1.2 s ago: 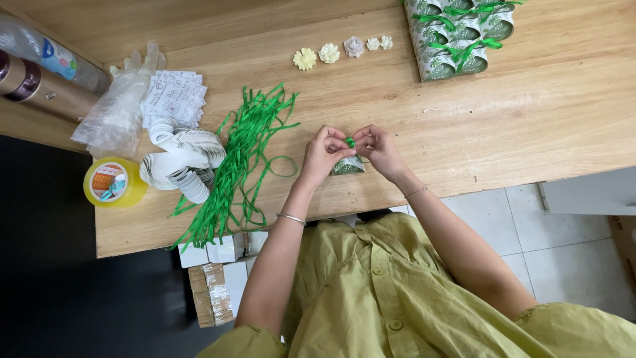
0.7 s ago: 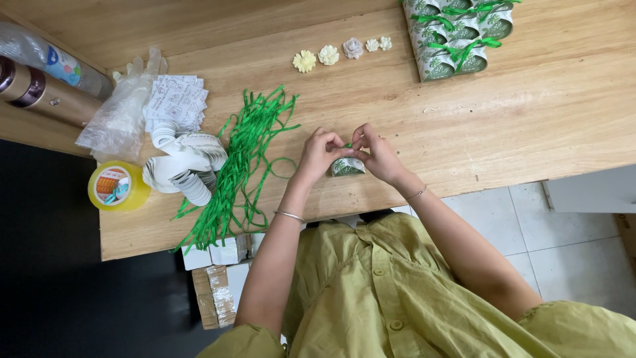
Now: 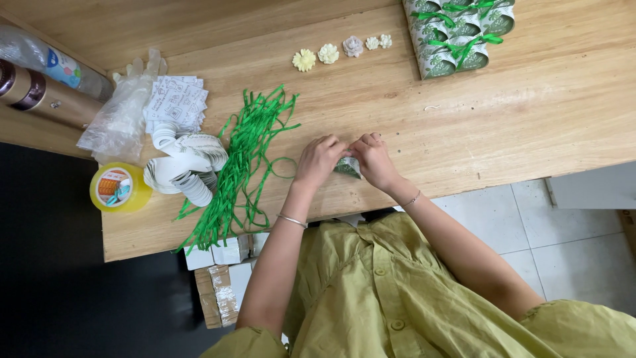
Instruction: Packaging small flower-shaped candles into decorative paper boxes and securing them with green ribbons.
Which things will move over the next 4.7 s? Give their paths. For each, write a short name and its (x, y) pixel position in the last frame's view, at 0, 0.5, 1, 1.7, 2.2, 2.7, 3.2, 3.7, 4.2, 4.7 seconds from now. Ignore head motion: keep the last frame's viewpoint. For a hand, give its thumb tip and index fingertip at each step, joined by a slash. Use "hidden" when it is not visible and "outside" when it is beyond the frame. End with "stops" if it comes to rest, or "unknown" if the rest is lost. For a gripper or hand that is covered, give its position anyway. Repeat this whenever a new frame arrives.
green and white patterned paper box: (348, 165) (355, 159) (352, 159) (344, 157) (366, 140) (495, 63) (549, 11) (509, 33) (490, 48) (490, 48)
green ribbon: (350, 148) (352, 150) (352, 150) (345, 150) (362, 137) (501, 62) (554, 7) (513, 25) (487, 37) (487, 37)
left hand: (347, 154)/(343, 149) (346, 149)/(349, 154) (340, 147)/(338, 144) (331, 151)/(324, 148) (330, 187)/(329, 186) (328, 195)/(326, 195) (314, 201)/(311, 201) (319, 188)/(317, 190) (253, 176)/(247, 172) (190, 181)/(185, 174)
right hand: (353, 153)/(350, 150) (359, 153)/(364, 148) (365, 150)/(367, 148) (372, 152)/(373, 151) (357, 156)/(358, 141) (481, 98)/(479, 88) (536, 37)/(534, 28) (531, 44)/(530, 36) (426, 88)/(424, 82) (327, 167)/(320, 166)

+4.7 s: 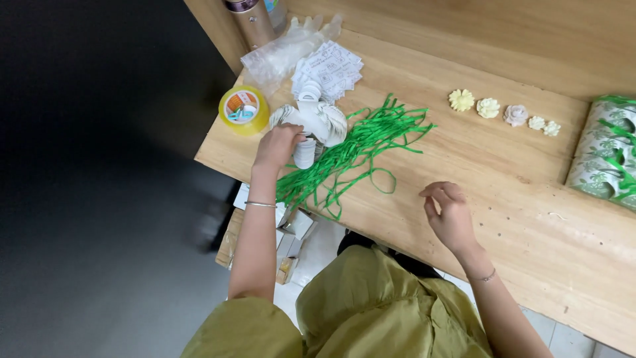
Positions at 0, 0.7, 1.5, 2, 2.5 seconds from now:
unfolded white and green paper box blank: hidden (301, 114) (442, 207) (443, 212) (450, 198)
left hand: (299, 137)/(299, 129) (288, 94)/(281, 95) (441, 251)/(448, 232) (435, 258)/(439, 229) (379, 134)/(379, 124)
right hand: (424, 203)/(419, 197) (409, 207)/(404, 201) (464, 208)/(465, 201) (466, 219)/(484, 216) (496, 212)/(508, 202)

